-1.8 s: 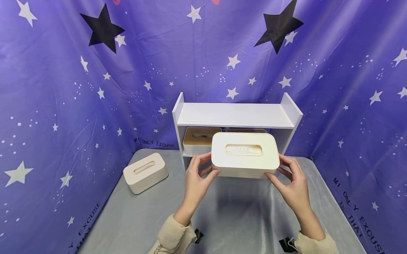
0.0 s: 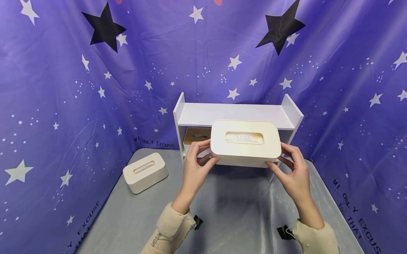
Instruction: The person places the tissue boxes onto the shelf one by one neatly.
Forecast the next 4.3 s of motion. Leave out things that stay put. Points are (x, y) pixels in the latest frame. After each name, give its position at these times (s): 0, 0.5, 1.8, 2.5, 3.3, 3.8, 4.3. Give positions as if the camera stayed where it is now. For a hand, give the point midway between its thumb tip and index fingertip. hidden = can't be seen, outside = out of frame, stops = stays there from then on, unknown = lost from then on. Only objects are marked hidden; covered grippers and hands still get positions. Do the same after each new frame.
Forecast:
large white tissue box: (245, 143) (245, 140) (244, 134) (244, 132) (243, 129) (242, 128) (241, 126)
left hand: (218, 150) (218, 147) (218, 140) (217, 137) (216, 134) (216, 132) (215, 130)
right hand: (277, 154) (277, 151) (275, 142) (274, 139) (273, 137) (273, 135) (272, 133)

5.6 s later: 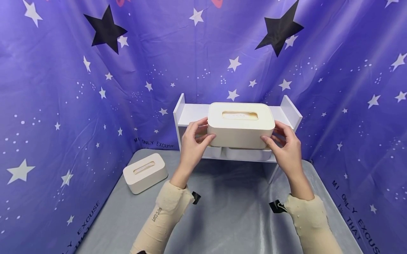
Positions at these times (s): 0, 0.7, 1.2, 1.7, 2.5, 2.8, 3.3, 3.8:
large white tissue box: (241, 125) (240, 123) (239, 122) (231, 118) (223, 115) (221, 114) (218, 112) (215, 110)
left hand: (214, 127) (213, 126) (212, 124) (206, 121) (199, 117) (198, 115) (195, 112) (192, 111)
right hand: (271, 129) (271, 126) (269, 123) (261, 119) (252, 115) (251, 114) (248, 112) (244, 111)

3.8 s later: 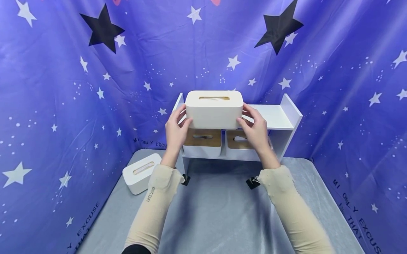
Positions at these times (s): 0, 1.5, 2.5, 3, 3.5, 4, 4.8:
large white tissue box: (214, 109) (207, 106) stops
left hand: (191, 111) (186, 114) (192, 122) (194, 127) (195, 129) (194, 134) (203, 150)
right hand: (243, 110) (235, 109) (231, 118) (229, 125) (227, 126) (222, 134) (214, 148)

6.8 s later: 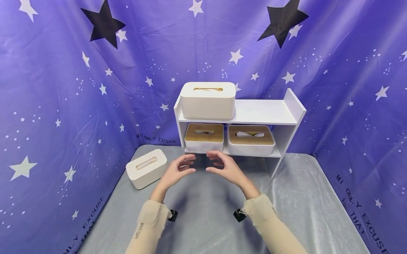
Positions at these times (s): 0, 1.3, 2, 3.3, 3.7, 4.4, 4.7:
white tissue box: (148, 169) (148, 169) (148, 169) (148, 168) (150, 169) (156, 173) (157, 175)
left hand: (197, 164) (164, 168) (142, 168) (133, 174) (134, 174) (140, 175) (142, 176)
right hand: (210, 161) (209, 167) (210, 169) (211, 171) (210, 173) (198, 182) (193, 184)

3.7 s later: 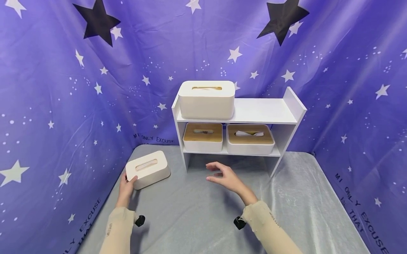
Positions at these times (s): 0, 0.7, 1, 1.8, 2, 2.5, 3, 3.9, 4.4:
white tissue box: (148, 170) (154, 174) (155, 176) (161, 180) (162, 181) (163, 181) (164, 182) (171, 182) (178, 181)
left hand: (131, 175) (138, 176) (140, 177) (145, 182) (145, 184) (146, 186) (148, 187) (155, 187) (161, 185)
right hand: (209, 173) (197, 182) (192, 185) (187, 189) (186, 190) (184, 187) (186, 186) (193, 183) (200, 182)

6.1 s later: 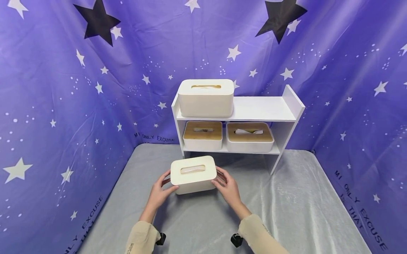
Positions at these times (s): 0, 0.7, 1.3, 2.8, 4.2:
white tissue box: (194, 175) (198, 173) (203, 172) (219, 160) (240, 143)
left hand: (177, 178) (181, 176) (186, 174) (199, 161) (216, 143)
right hand: (217, 175) (221, 174) (227, 174) (248, 163) (274, 148)

